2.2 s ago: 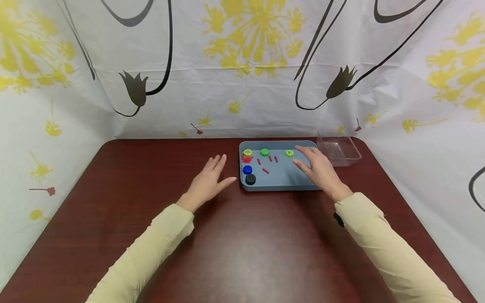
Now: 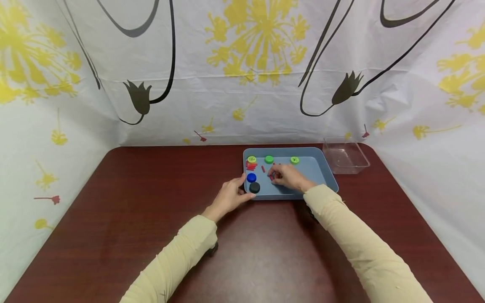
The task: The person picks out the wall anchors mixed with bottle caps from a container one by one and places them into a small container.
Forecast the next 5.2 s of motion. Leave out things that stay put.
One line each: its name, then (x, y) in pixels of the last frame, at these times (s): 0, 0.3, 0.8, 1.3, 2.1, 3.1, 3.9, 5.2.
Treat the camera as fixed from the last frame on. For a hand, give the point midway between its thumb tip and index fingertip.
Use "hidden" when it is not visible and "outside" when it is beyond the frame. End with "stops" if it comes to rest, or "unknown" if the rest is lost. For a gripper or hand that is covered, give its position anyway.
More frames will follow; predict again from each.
red wall anchor: (271, 178) (271, 177) (273, 176) (292, 164) (340, 151) (335, 151) (336, 148) (349, 160)
right hand: (275, 179) (275, 180) (277, 179) (296, 165) (344, 149) (340, 148) (340, 144) (289, 162)

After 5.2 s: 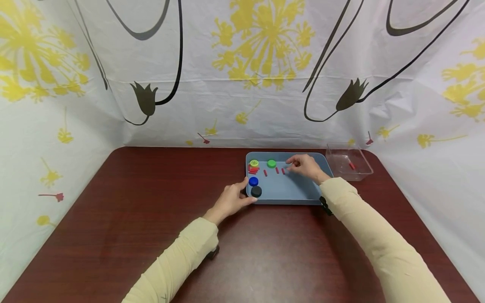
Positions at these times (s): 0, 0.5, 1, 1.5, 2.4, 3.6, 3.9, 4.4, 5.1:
red wall anchor: (283, 171) (283, 171) (283, 170) (284, 170) (315, 150) (338, 156) (339, 156) hidden hidden
right hand: (292, 167) (287, 172) (287, 172) (288, 172) (318, 150) (345, 155) (346, 154) (329, 143) (287, 166)

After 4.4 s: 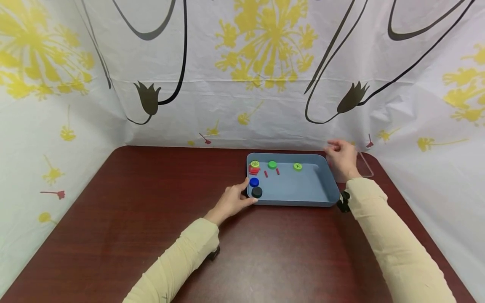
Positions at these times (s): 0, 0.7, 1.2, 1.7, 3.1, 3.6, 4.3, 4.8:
red wall anchor: (277, 172) (277, 172) (277, 170) (278, 171) (339, 149) (339, 155) hidden hidden
right hand: (330, 145) (287, 167) (282, 171) (282, 172) (343, 148) (345, 153) (343, 148) (309, 143)

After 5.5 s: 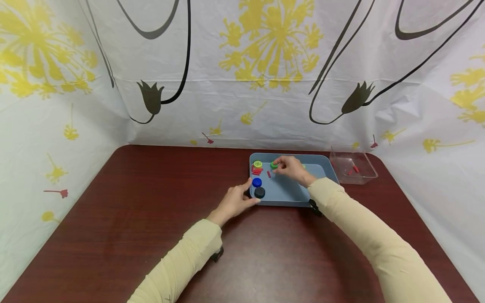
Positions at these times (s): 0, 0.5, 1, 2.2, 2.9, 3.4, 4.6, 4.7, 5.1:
red wall anchor: (269, 174) (269, 173) (269, 173) (301, 154) (344, 153) (344, 154) (344, 170) stops
right hand: (278, 168) (273, 174) (272, 174) (305, 155) (350, 152) (351, 153) (290, 160) (284, 162) (269, 170)

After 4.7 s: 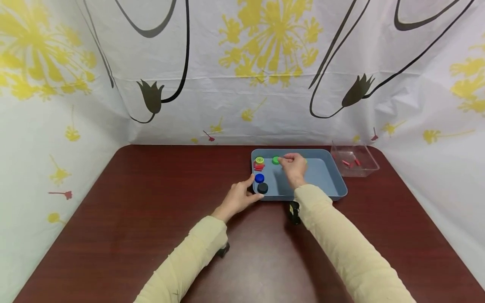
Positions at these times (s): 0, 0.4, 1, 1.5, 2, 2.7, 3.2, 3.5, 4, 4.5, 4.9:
right hand: (286, 158) (271, 166) (264, 170) (264, 169) (264, 171) (264, 171) (264, 171) (264, 171) (266, 169) (266, 171) (264, 176)

